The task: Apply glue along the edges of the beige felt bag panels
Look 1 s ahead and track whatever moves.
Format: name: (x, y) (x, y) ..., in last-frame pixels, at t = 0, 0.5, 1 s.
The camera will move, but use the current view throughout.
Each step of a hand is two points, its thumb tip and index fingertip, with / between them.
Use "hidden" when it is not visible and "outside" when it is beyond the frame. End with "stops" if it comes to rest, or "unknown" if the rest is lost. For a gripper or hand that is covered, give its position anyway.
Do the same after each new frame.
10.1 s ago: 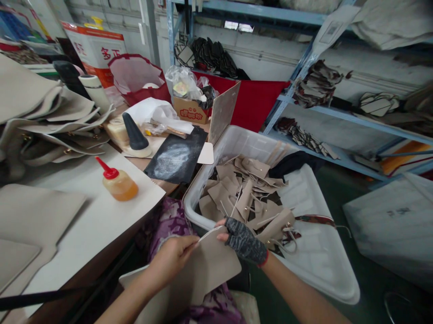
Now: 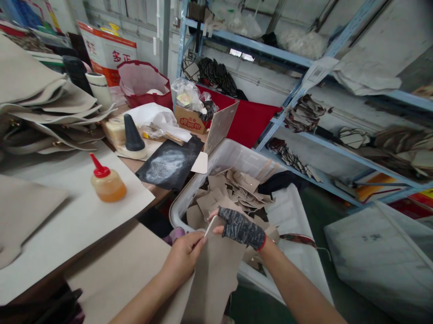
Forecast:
right hand: (212, 228)/(210, 223) (208, 234)/(211, 236) (207, 235)/(210, 235)

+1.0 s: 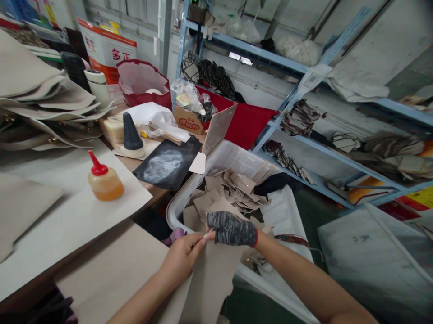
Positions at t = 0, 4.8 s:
rounded beige panel with handle: (115, 277) (264, 216)
notched beige felt panel: (213, 274) (267, 204)
left hand: (207, 240)/(210, 247) (216, 248)/(228, 230)
right hand: (205, 234)/(207, 234) (277, 224)/(269, 220)

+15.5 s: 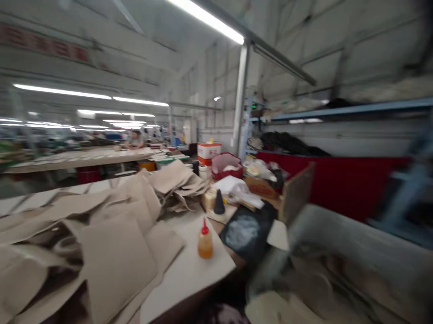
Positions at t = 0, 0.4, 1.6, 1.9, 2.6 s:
rounded beige panel with handle: hidden outside outside (350, 284) outside
notched beige felt panel: hidden (309, 308) outside outside outside

